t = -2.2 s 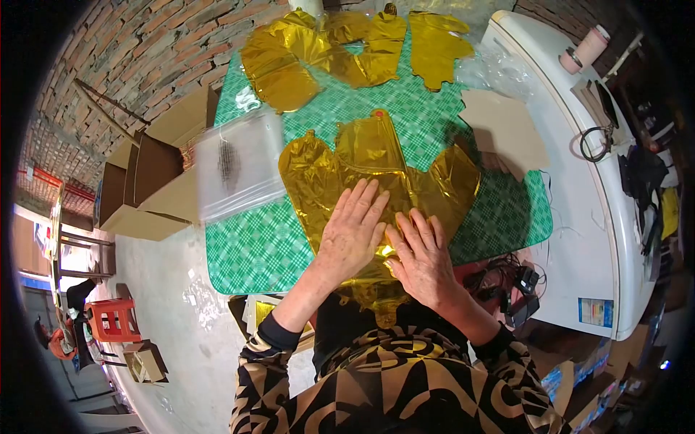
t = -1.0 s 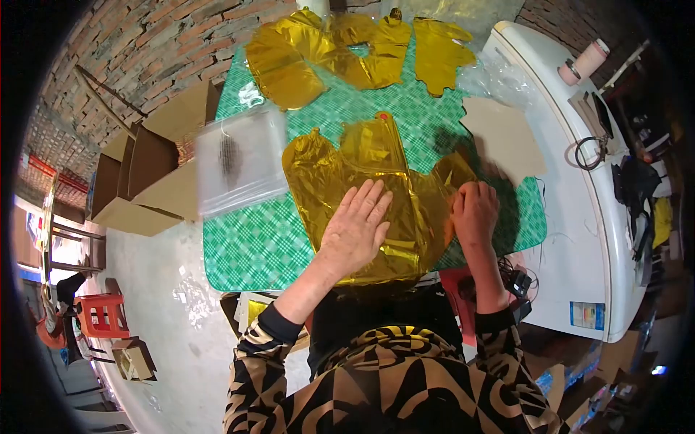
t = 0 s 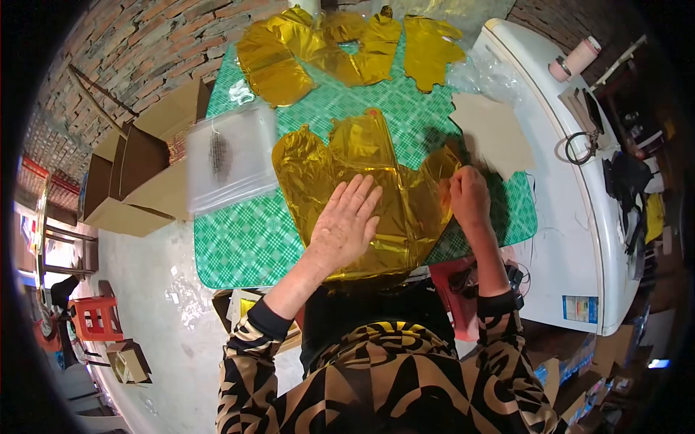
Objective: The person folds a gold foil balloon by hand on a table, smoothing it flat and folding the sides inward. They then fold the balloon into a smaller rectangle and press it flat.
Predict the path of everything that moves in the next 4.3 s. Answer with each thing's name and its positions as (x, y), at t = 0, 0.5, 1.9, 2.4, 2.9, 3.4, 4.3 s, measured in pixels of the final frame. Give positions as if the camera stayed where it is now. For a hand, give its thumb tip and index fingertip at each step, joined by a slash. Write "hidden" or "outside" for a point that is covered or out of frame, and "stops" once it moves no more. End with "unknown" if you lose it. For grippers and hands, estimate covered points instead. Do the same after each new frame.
gold foil balloon with red dots: (367, 202) (369, 201) (352, 197) (350, 196) (349, 201) (345, 201) (355, 208)
left hand: (375, 219)/(377, 188) (375, 218)/(377, 187) (370, 228)/(373, 200) (357, 224)/(361, 198) (389, 193)/(393, 157) (380, 195)/(382, 163) (380, 188)/(384, 158)
right hand: (451, 179)/(456, 179) (455, 184)/(464, 180) (391, 236)/(393, 198) (389, 238)/(390, 199) (390, 238)/(390, 200) (389, 247)/(390, 209) (389, 288)/(380, 285)

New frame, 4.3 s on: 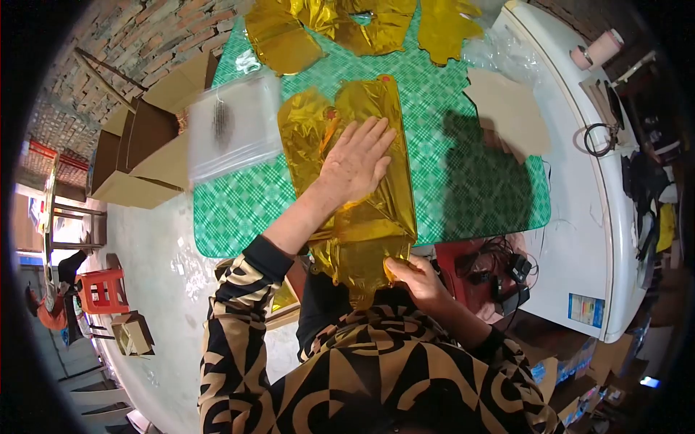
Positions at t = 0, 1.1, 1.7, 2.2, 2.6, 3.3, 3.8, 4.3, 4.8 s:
gold foil balloon with red dots: (358, 179) (351, 158) (347, 162) (350, 165) (355, 163) (348, 166) (348, 164) (357, 160) (370, 162)
left hand: (385, 160)/(391, 129) (383, 144)/(387, 111) (292, 161)/(282, 146) (302, 160)/(296, 157) (314, 148)/(309, 138) (326, 220)/(307, 197) (333, 215)/(308, 184) (311, 111)/(335, 105) (377, 134)/(371, 103)
right hand: (389, 266)/(380, 262) (370, 155)/(379, 110) unknown

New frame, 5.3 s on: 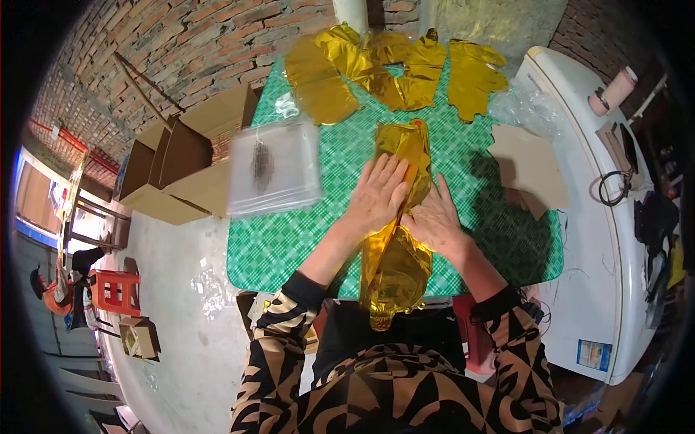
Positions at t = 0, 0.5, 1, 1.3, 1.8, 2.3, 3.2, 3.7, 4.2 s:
right hand: (400, 214)/(407, 199) (401, 215)/(402, 178) (402, 216)/(404, 178) (399, 212)/(405, 177) (410, 203)/(410, 192) (418, 159)/(423, 151) (407, 158)/(413, 139) (427, 190)/(428, 165) (402, 224)/(402, 201)

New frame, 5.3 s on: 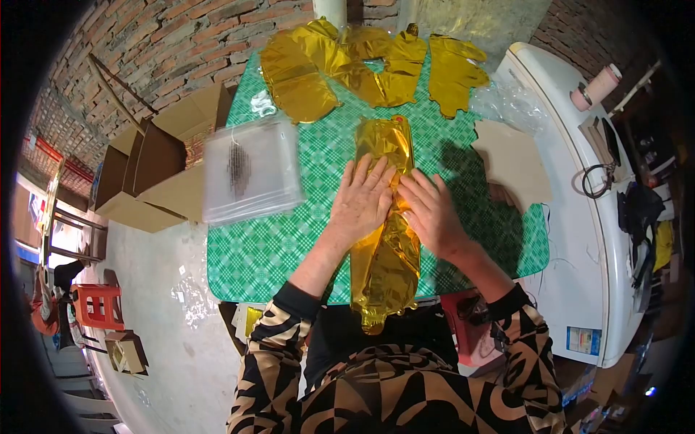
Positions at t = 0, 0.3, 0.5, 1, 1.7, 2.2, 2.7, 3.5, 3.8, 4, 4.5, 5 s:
left hand: (389, 192)/(390, 165) (391, 197)/(391, 166) (395, 196)/(391, 166) (393, 199)/(391, 169) (392, 254)/(394, 217) (375, 352)/(389, 309) (365, 235)/(377, 207) (381, 221)/(392, 192) stops
right hand: (405, 216)/(401, 188) (402, 199)/(397, 169) (374, 187)/(366, 157) (366, 164)/(355, 141) (364, 174)/(353, 145) (362, 172)/(352, 145) (363, 171)/(352, 145) (366, 159)/(354, 134) (371, 156)/(361, 128) (376, 236)/(371, 216) (376, 341)/(354, 320) (398, 305)/(384, 280)

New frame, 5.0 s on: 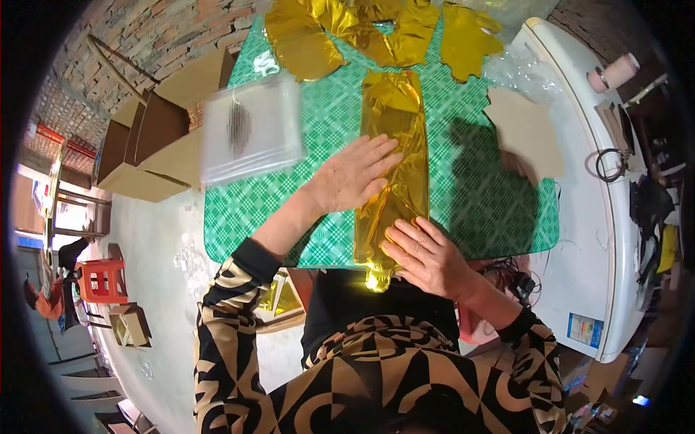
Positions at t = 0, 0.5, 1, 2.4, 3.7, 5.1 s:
gold foil balloon with red dots: (392, 171) (392, 171) (392, 171) (393, 178) (386, 204) (388, 201)
left hand: (382, 182)/(399, 153) (386, 192)/(406, 158) (378, 192)/(402, 162) (401, 162)/(413, 131) (396, 192)/(409, 159) (386, 158)/(405, 129)
right hand: (400, 272)/(387, 244) (399, 273)/(390, 257) (399, 273)/(390, 257) (398, 265)/(381, 249) (411, 259)/(392, 243) (400, 248)/(387, 223)

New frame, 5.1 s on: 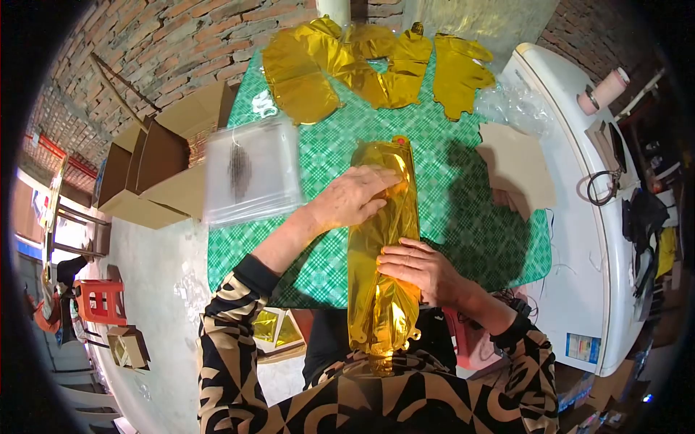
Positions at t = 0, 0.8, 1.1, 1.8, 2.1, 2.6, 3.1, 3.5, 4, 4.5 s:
gold foil balloon with red dots: (383, 245) (389, 160) (391, 167) (392, 166) (397, 165) (392, 169) stops
left hand: (381, 204)/(399, 176) (378, 209)/(394, 191) (379, 209)/(396, 192) (375, 208)/(389, 194) (382, 209)/(397, 194) (381, 206)/(402, 185) (374, 201)/(397, 184) (358, 220)/(354, 210) (360, 211)/(352, 214) (360, 211)/(353, 213)
right hand: (396, 290)/(382, 267) (403, 166)/(397, 175) (411, 164)/(400, 174) (412, 216)/(420, 210) (415, 208)/(420, 203) (419, 201)/(426, 203) (419, 202)/(434, 208) (419, 201)/(430, 208) (417, 203)/(429, 205) (424, 211)/(437, 199)

